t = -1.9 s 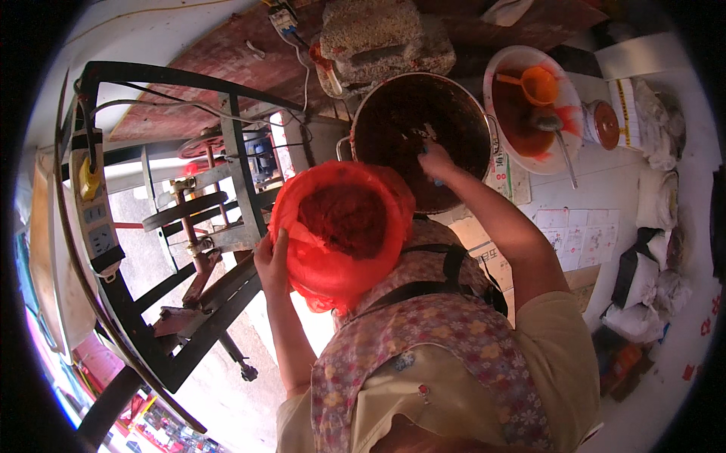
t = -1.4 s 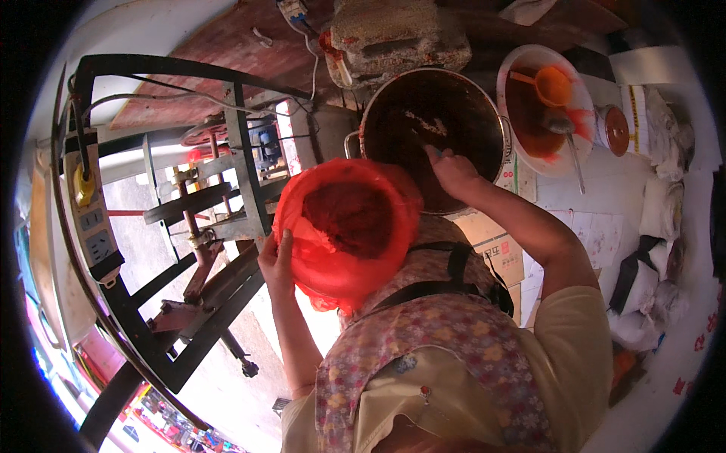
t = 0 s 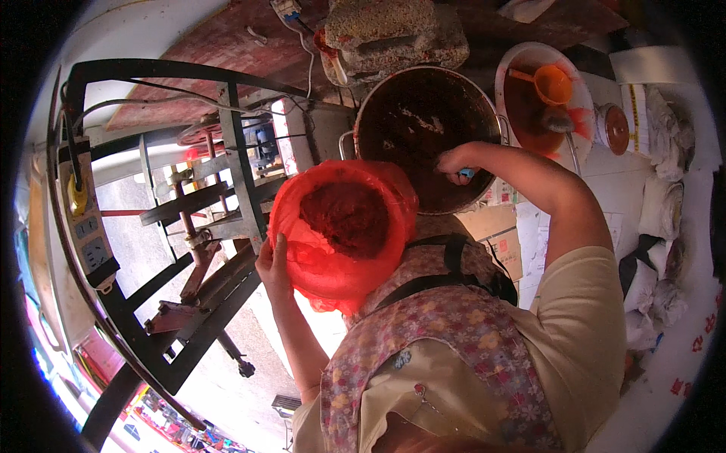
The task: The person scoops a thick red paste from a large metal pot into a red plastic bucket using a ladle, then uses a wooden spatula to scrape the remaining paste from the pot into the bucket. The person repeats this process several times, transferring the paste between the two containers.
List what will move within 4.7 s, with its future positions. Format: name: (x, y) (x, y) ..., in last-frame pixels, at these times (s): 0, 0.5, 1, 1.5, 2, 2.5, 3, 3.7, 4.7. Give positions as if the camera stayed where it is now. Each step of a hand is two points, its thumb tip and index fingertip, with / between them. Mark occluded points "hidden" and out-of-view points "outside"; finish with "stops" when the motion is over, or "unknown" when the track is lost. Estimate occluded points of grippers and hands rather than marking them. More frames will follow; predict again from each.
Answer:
bucket lined with red plastic bag: (344, 229) (341, 227) (343, 229) (336, 227) (331, 226) (361, 72) outside outside outside
metal ladle with blue handle: (439, 168) (458, 194) (485, 193) (387, 228) (391, 234) (443, 101) outside outside (472, 29)
left hand: (278, 234)/(280, 229) (277, 231)/(280, 225) (286, 242)/(284, 225) (285, 246)/(281, 226) (274, 247)/(270, 224) (241, 33)/(248, 21) outside outside outside
right hand: (440, 174)/(446, 177) (475, 190)/(482, 201) (521, 228)/(503, 213) (439, 250)/(430, 227) (441, 265)/(431, 238) (500, 166)/(498, 137) (513, 37)/(515, 9) (506, 95)/(510, 56) (472, 112)/(480, 85)

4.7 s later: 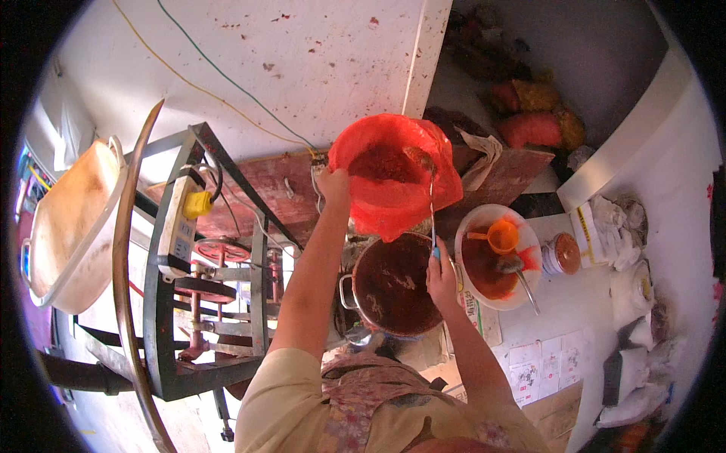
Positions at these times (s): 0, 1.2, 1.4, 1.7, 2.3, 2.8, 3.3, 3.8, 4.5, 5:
bucket lined with red plastic bag: (391, 171) (375, 201) (382, 219) (380, 220) (376, 215) (371, 206) (383, 169) (376, 168) (374, 171) (377, 178)
metal ladle with blue handle: (432, 202) (424, 229) (423, 251) (421, 251) (461, 206) (447, 162) (463, 162) (460, 182) (492, 243) (415, 293)
left hand: (340, 170)/(342, 163) (349, 238)/(334, 216) (355, 258)/(349, 237) (354, 264)/(355, 246) (353, 256)/(349, 240) (326, 216)/(313, 198) (348, 150)/(341, 139) (345, 170)/(324, 159) (340, 199)/(329, 195) (347, 195)/(331, 191)
right hand: (433, 257)/(438, 238) (437, 280)/(441, 259) (437, 299)/(440, 279) (436, 299)/(438, 279) (430, 222)/(439, 223) (426, 184)/(429, 184) (437, 174)/(440, 171) (428, 184)/(435, 183) (464, 270)/(468, 263) (428, 319)/(428, 301)

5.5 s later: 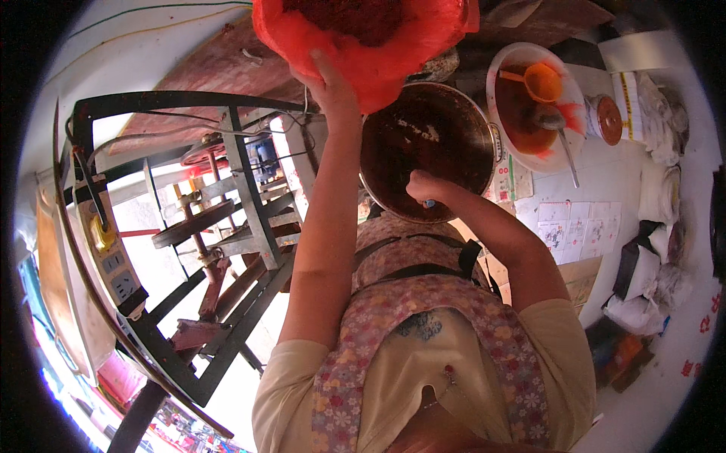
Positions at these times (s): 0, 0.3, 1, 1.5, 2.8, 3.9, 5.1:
bucket lined with red plastic bag: (358, 27) (360, 27) (363, 8) (369, 18) (376, 34) outside (365, 21)
metal ladle with blue handle: (417, 185) (428, 199) (478, 89) (452, 99) (460, 185) (441, 57) (439, 189)
left hand: (312, 54)/(295, 51) (314, 54)/(295, 50) (307, 54)/(296, 50) (312, 54)/(296, 52) (311, 53)/(296, 47) (309, 52)/(304, 50) (297, 53)/(294, 49)
right hand: (415, 198)/(413, 196) (434, 209)/(433, 205) (495, 194)/(500, 159) (457, 152)/(464, 125) (463, 191)/(465, 191) (458, 119)/(462, 90) (427, 188)/(433, 191)

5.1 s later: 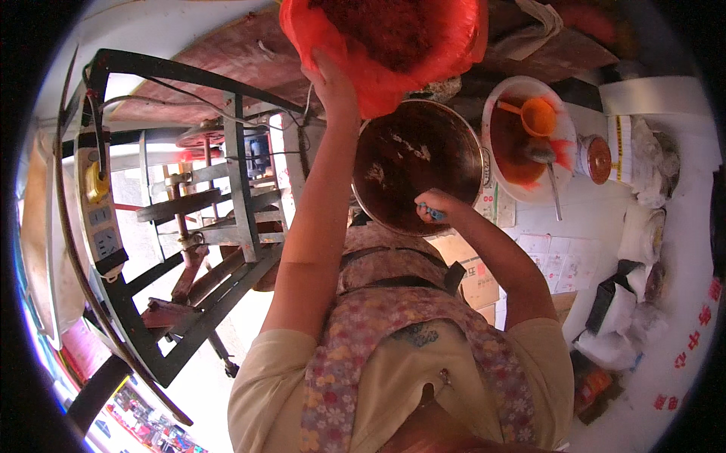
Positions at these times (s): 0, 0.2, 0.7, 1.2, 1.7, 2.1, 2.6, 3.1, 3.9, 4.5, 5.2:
bucket lined with red plastic bag: (382, 34) (380, 34) (382, 32) (386, 25) (386, 28) (387, 38) (389, 44) (396, 53) (391, 58) (387, 47) (386, 14)
metal ladle with blue handle: (424, 206) (399, 195) (405, 198) (497, 156) (463, 97) (442, 165) (445, 184) (432, 210) (417, 194) (433, 214) (466, 64)
right hand: (413, 204)/(418, 207) (392, 191)/(398, 194) (412, 212)/(407, 200) (521, 245)/(515, 208) (475, 165)/(483, 138) (471, 204)/(466, 189) (456, 205)/(444, 192) (443, 224)/(441, 219) (412, 201)/(409, 191) (459, 226)/(449, 219) (470, 124)/(475, 97)

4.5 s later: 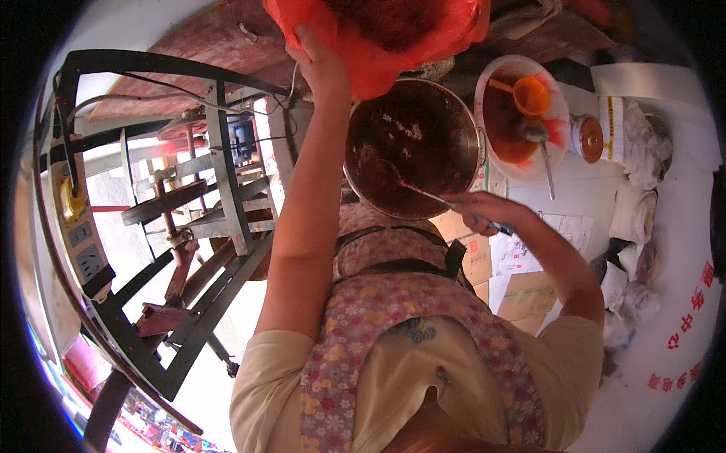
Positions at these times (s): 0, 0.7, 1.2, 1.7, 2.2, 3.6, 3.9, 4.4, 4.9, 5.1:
bucket lined with red plastic bag: (380, 24) outside (378, 6) (377, 25) (381, 35) (376, 4) (375, 13) (380, 23) stops
metal ladle with blue handle: (429, 196) (466, 42) (485, 72) (424, 163) (412, 177) (431, 44) (476, 82) (440, 144) (439, 167) (423, 153)
left hand: (297, 33)/(293, 32) (300, 33)/(301, 33) (298, 30)/(292, 33) (291, 33)/(290, 25) (281, 41)/(283, 20) (288, 30)/(289, 27) (288, 30)/(288, 26) (289, 32)/(287, 29) stops
right hand: (456, 208)/(445, 200) (469, 105)/(476, 77) (481, 142)/(491, 117) (441, 185)/(433, 163) (419, 191)/(418, 188) (446, 111)/(454, 81) (473, 145)/(485, 116) (461, 182)/(455, 157) (433, 154)/(437, 158) (423, 140)/(427, 143)

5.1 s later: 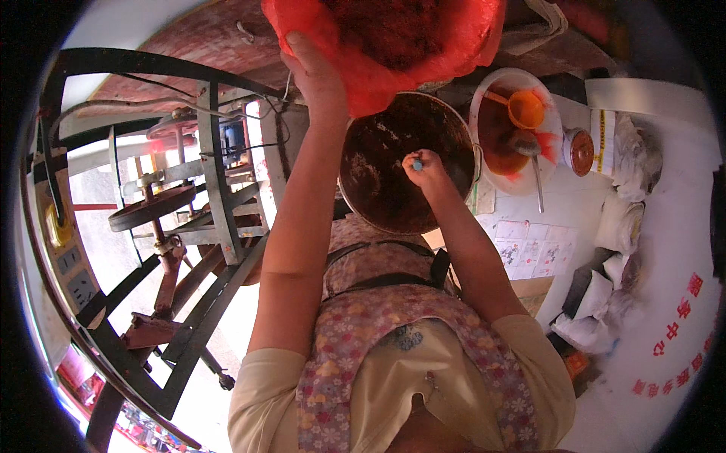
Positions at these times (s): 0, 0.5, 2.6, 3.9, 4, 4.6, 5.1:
bucket lined with red plastic bag: (383, 32) (380, 32) (377, 35) (392, 44) (392, 43) (385, 28) (387, 9)
metal ladle with blue handle: (416, 165) (395, 155) (433, 162) (452, 181) (450, 184) (442, 203) (501, 194)
left hand: (290, 41)/(286, 37) (286, 42)/(285, 30) (286, 36)/(284, 29) (292, 35)/(284, 27) (291, 34)/(282, 23) (284, 28)/(287, 24) (290, 25)/(290, 25)
right hand: (417, 151)/(421, 156) (397, 137)/(395, 143) (448, 193)/(445, 174) (454, 188)/(462, 186) (455, 191)/(463, 190) (439, 202)/(431, 196) (540, 245)/(521, 218)

